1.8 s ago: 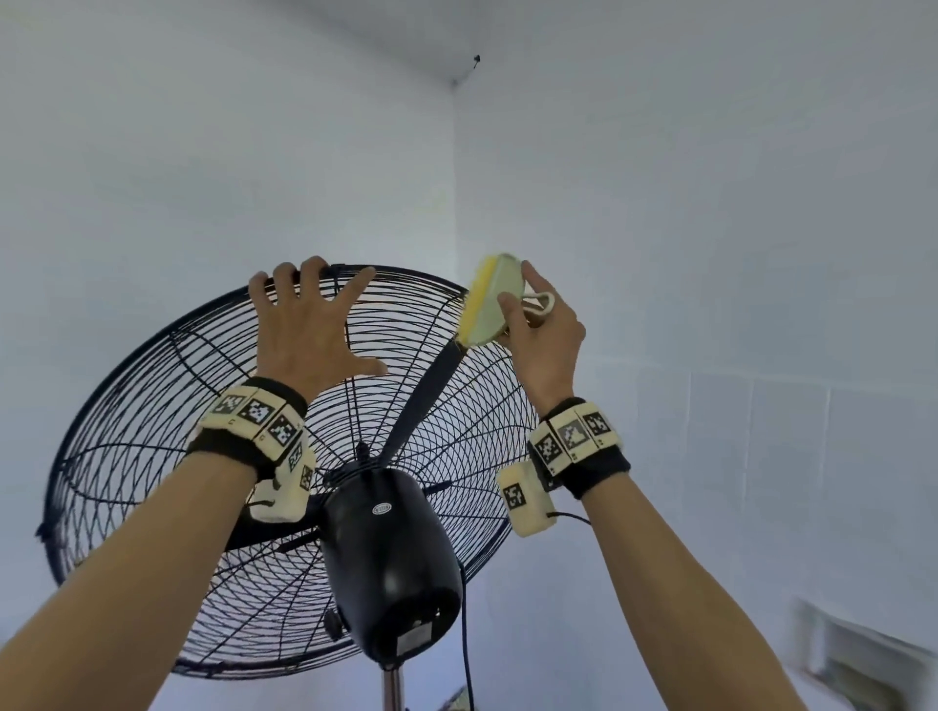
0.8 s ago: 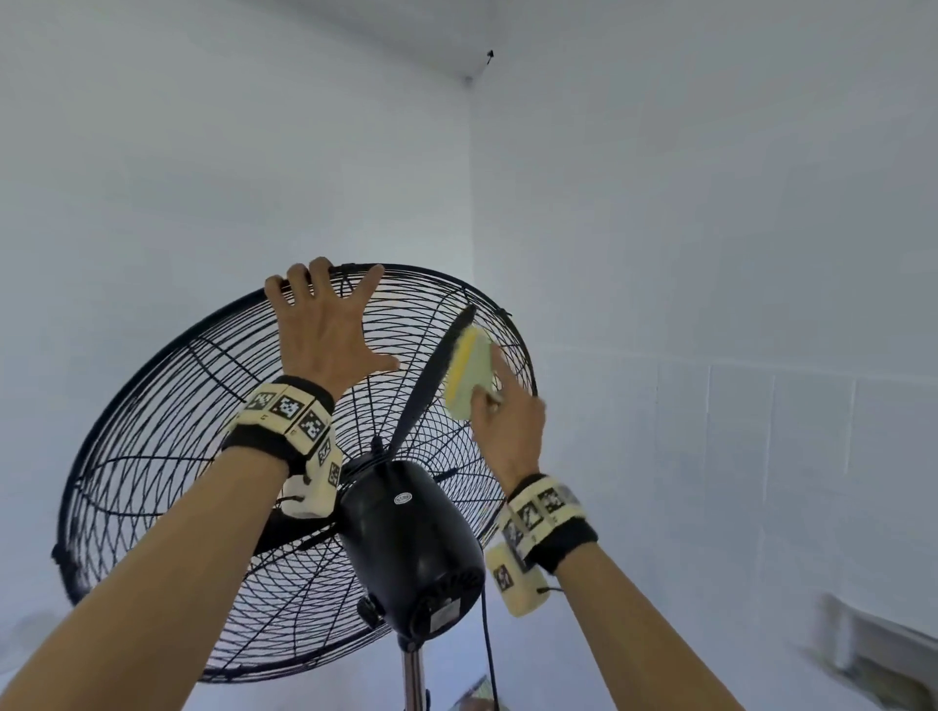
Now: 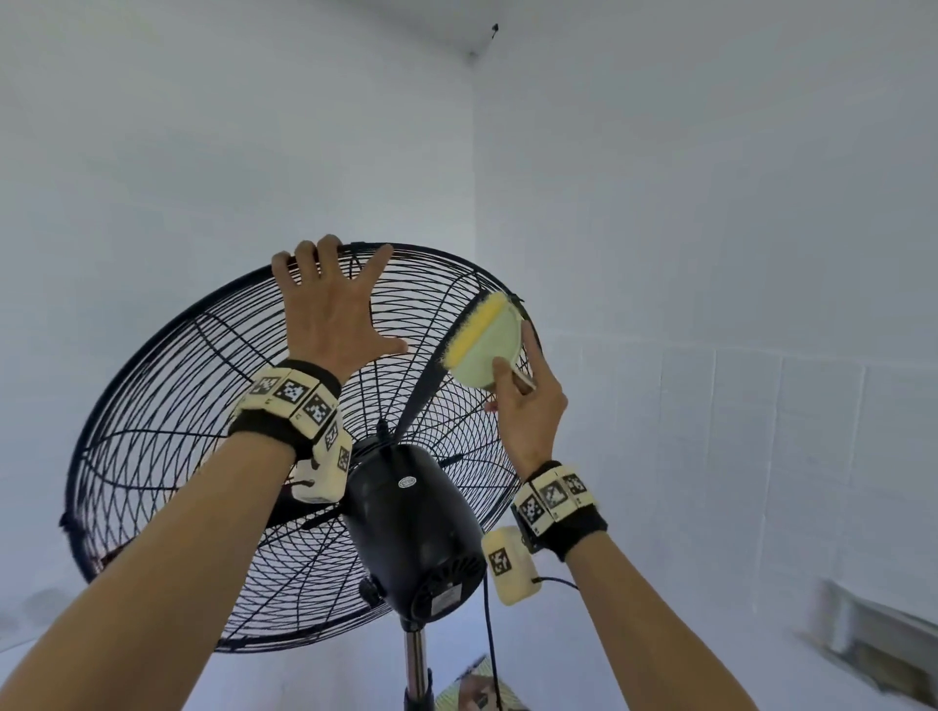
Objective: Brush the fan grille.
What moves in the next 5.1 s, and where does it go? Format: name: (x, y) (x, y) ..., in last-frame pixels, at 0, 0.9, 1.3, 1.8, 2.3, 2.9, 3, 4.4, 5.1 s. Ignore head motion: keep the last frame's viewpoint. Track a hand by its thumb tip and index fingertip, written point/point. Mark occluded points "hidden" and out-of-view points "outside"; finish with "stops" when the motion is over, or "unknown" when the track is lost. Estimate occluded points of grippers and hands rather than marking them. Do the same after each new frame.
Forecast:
pale green brush with yellow bristles: (485, 342) (449, 430) (447, 423) (451, 423) (461, 389) (467, 390) (453, 412) (440, 416) (446, 417)
left hand: (409, 350)/(374, 248) (403, 347)/(370, 249) (404, 347)/(370, 248) (404, 347)/(370, 248) (404, 346)/(369, 246) (402, 348)/(367, 248) (404, 349)/(369, 247) (378, 354)/(346, 249) (375, 355)/(344, 250)
right hand: (496, 365)/(522, 329) (464, 446)/(470, 431) (466, 439)/(478, 432) (471, 436)/(485, 428) (481, 405)/(497, 400) (484, 410)/(500, 404) (474, 419)/(488, 411) (456, 426)/(464, 416) (465, 431)/(472, 421)

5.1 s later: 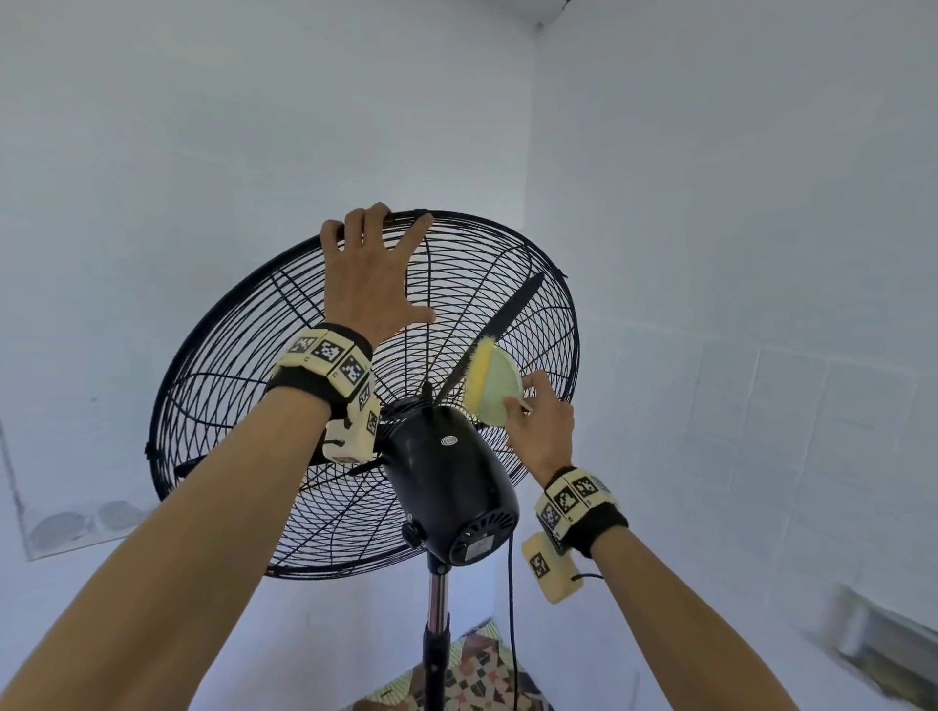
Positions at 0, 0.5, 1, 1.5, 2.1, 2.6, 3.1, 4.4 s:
pale green brush with yellow bristles: (492, 383) (481, 359) (469, 359) (504, 338) (484, 329) (487, 327) (476, 319) (512, 275)
right hand: (509, 397)/(516, 388) (500, 376)/(507, 364) (493, 375)/(498, 363) (522, 350)/(529, 335) (505, 339)/(509, 322) (506, 338)/(517, 314) (495, 313)/(504, 281) (527, 269)/(540, 246)

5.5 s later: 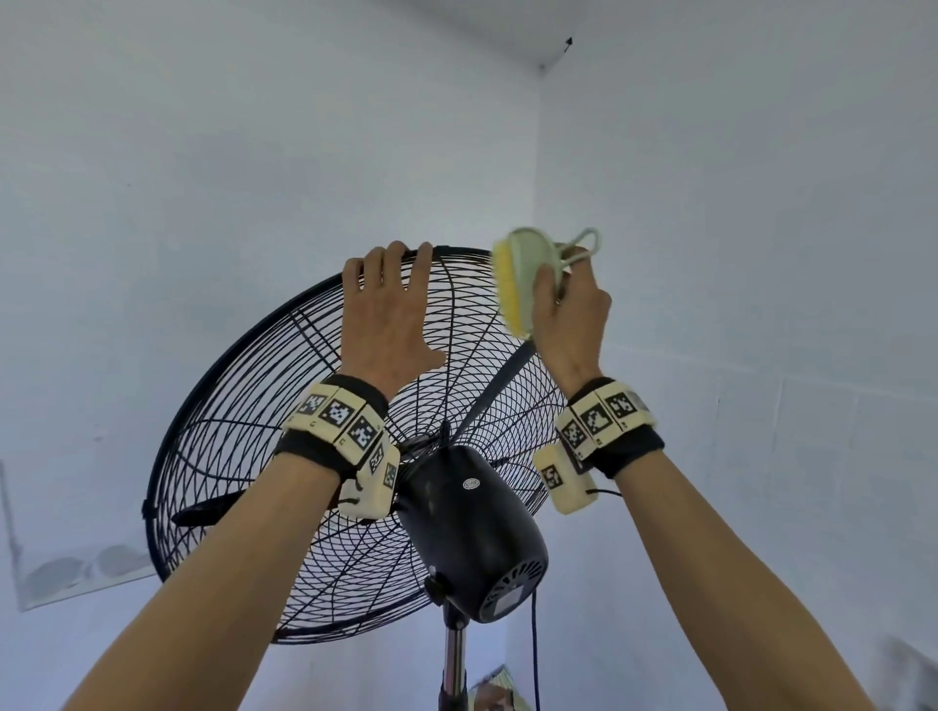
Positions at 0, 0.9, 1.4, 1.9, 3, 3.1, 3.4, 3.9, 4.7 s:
pale green brush with yellow bristles: (528, 276) (557, 268) (541, 272) (540, 267) (469, 267) (458, 243) (464, 271) (480, 290) (476, 358)
left hand: (439, 361)/(414, 252) (441, 360)/(400, 249) (439, 358)/(398, 249) (436, 359)/(397, 250) (410, 356)/(365, 265) stops
right hand: (549, 264)/(551, 258) (578, 246)/(581, 247) (563, 249)/(568, 251) (554, 249)/(560, 246) (468, 209)/(468, 204) (469, 206)/(469, 190) (475, 230)/(476, 219) (497, 291)/(512, 249) (495, 354)/(506, 320)

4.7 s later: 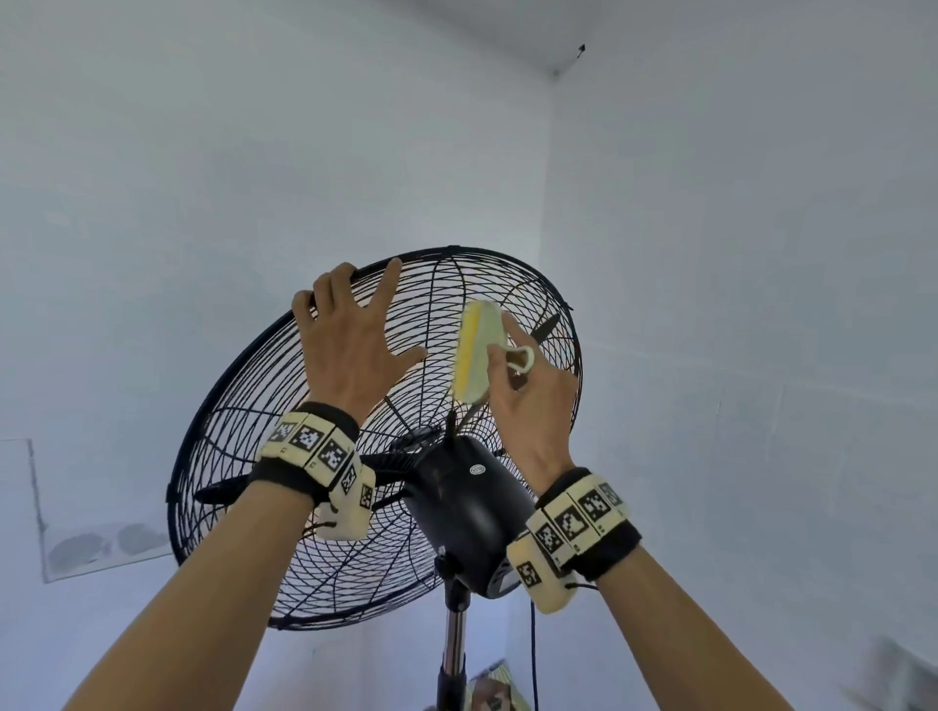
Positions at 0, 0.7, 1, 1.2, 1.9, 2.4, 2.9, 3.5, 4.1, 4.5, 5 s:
pale green brush with yellow bristles: (481, 350) (457, 416) (454, 424) (454, 435) (454, 420) (465, 400) (485, 378) (479, 421) (482, 342) (472, 370) (474, 346)
black pedestal fan: (424, 454) (406, 468) (406, 466) (407, 467) (407, 464) (408, 462) (409, 462) (407, 464) (407, 461) (404, 462) (400, 464)
right hand: (499, 347)/(510, 316) (468, 401)/(478, 371) (459, 413)/(466, 395) (471, 410)/(468, 418) (491, 402)/(488, 397) (493, 410)/(492, 402) (492, 409)/(490, 403) (487, 445)/(501, 428) (500, 374)/(511, 354) (487, 386)/(498, 367) (488, 367)/(499, 348)

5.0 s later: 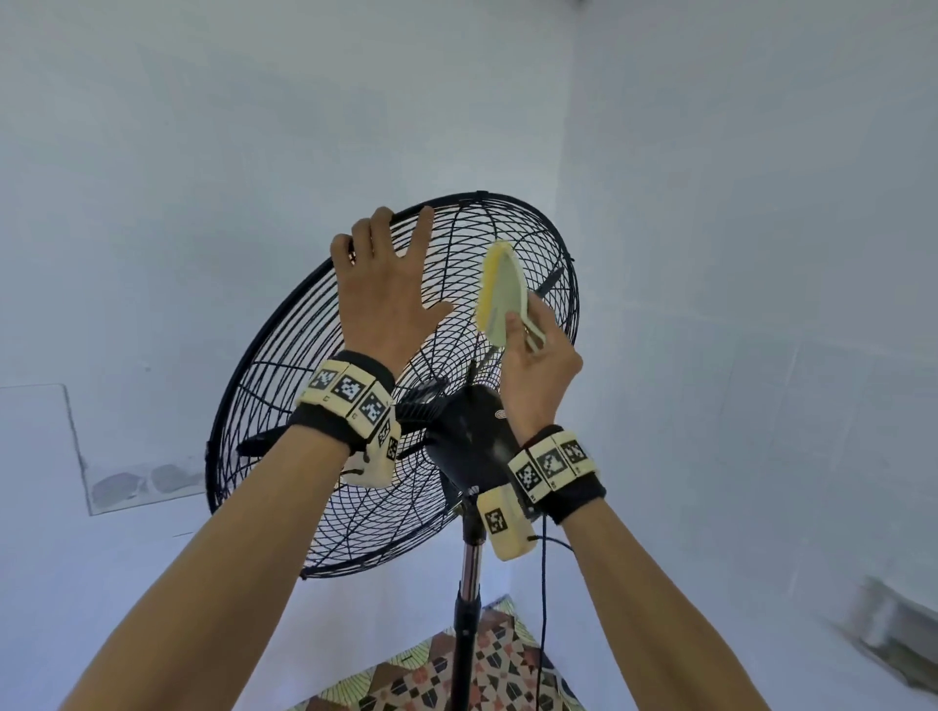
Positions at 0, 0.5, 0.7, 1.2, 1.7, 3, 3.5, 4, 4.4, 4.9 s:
pale green brush with yellow bristles: (503, 295) (533, 347) (538, 346) (675, 260) (737, 301) (620, 323) (612, 260) (550, 204) (563, 162) (521, 152)
black pedestal fan: (429, 408) (455, 413) (461, 416) (542, 491) (535, 485) (485, 449) (494, 458) (498, 454) (491, 446) (478, 444)
left hand: (447, 304)/(416, 214) (371, 356)/(278, 302) (384, 369)/(286, 319) (522, 394)/(555, 356) (631, 450)/(691, 405) (398, 287)/(335, 245) (417, 308)/(345, 232) (420, 316)/(342, 234) (437, 279)/(385, 216) (447, 281)/(369, 221)
right hand: (516, 315)/(528, 297) (552, 361)/(559, 346) (560, 362)/(571, 345) (707, 289)/(717, 268) (768, 331)/(770, 337) (627, 365)/(637, 358) (636, 289)/(638, 293) (553, 221)/(573, 190) (574, 182)/(579, 159) (536, 166)/(530, 141)

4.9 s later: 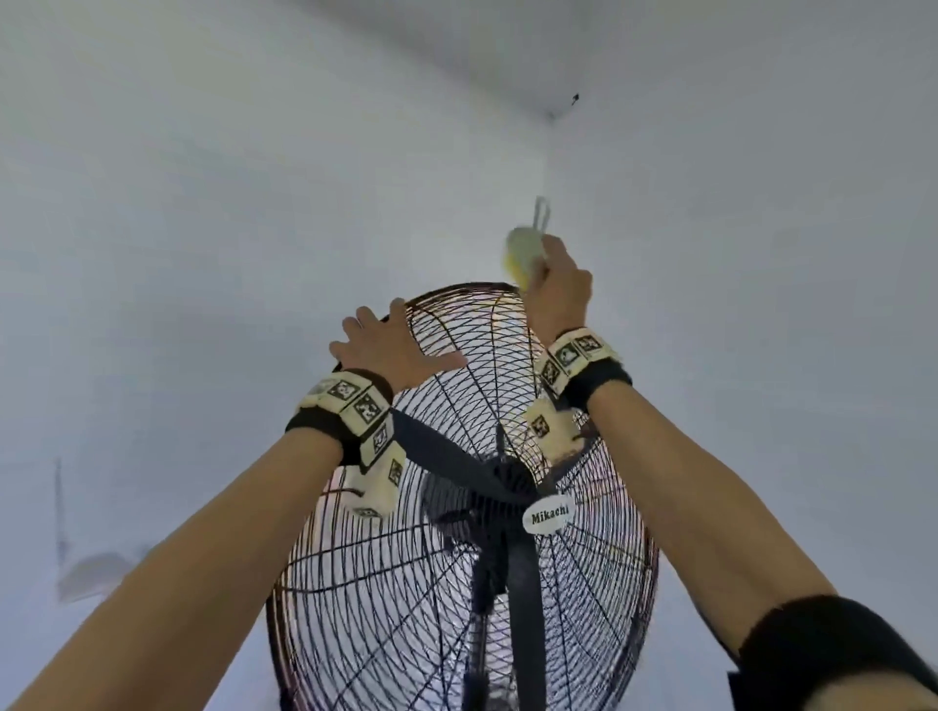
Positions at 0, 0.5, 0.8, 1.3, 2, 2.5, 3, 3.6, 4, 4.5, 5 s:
pale green brush with yellow bristles: (525, 252) (519, 263) (423, 296) (432, 302) (493, 271) (463, 304) (461, 328) (539, 316) (543, 323) (492, 328) (489, 368)
left hand: (466, 358)/(394, 305) (462, 358)/(389, 309) (463, 356)/(388, 310) (461, 356)/(388, 312) (460, 358)/(389, 311) (459, 358)/(388, 311) (459, 357)/(387, 311) (464, 379)/(382, 315) (460, 381)/(377, 317) (456, 382)/(372, 317) (453, 383)/(369, 318)
right hand: (538, 263)/(532, 244) (535, 271)/(533, 243) (459, 296)/(436, 262) (465, 301)/(454, 286) (510, 294)/(487, 274) (480, 315)/(469, 310) (489, 331)/(475, 325) (548, 332)/(536, 330) (548, 335)/(539, 333) (497, 355)/(486, 353) (516, 369)/(510, 371)

